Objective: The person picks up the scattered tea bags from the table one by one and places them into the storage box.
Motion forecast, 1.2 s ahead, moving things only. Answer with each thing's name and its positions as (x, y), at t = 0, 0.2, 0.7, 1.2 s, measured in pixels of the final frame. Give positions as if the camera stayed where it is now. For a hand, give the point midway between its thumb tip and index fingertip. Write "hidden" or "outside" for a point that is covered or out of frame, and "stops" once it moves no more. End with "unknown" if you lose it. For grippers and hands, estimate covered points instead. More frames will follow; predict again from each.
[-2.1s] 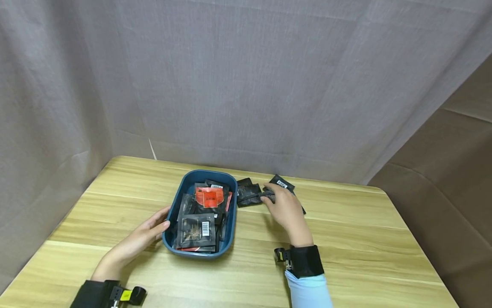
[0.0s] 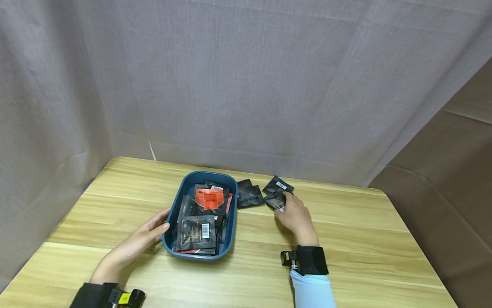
black tea bag with barcode: (275, 201) (278, 199) (279, 190) (257, 187)
right hand: (289, 200) (291, 198) (293, 189) (269, 185)

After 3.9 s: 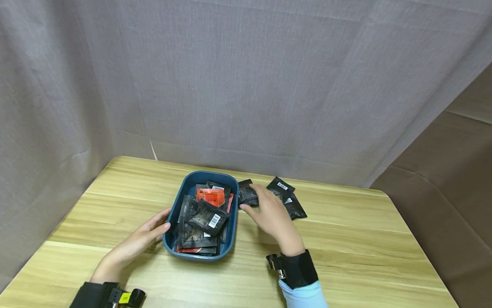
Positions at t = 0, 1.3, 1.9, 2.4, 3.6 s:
black tea bag with green patterned front: (295, 207) (287, 208) (290, 210) (297, 196) (217, 194)
right hand: (254, 194) (296, 209) (304, 204) (310, 195) (241, 194)

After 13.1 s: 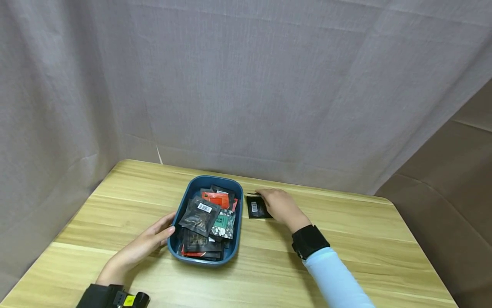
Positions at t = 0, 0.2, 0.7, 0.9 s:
black tea bag: (256, 194) (256, 187) (244, 192) (233, 193)
right hand: (267, 193) (270, 188) (258, 192) (249, 196)

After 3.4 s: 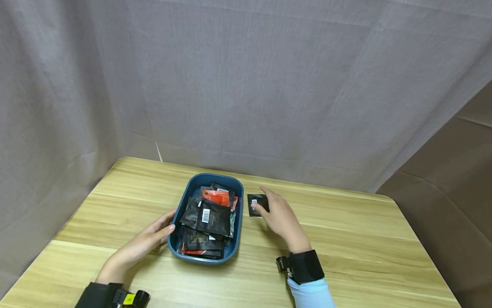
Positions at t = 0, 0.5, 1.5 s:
black tea bag with barcode: (258, 204) (260, 206) (266, 197)
right hand: (264, 194) (265, 205) (279, 197)

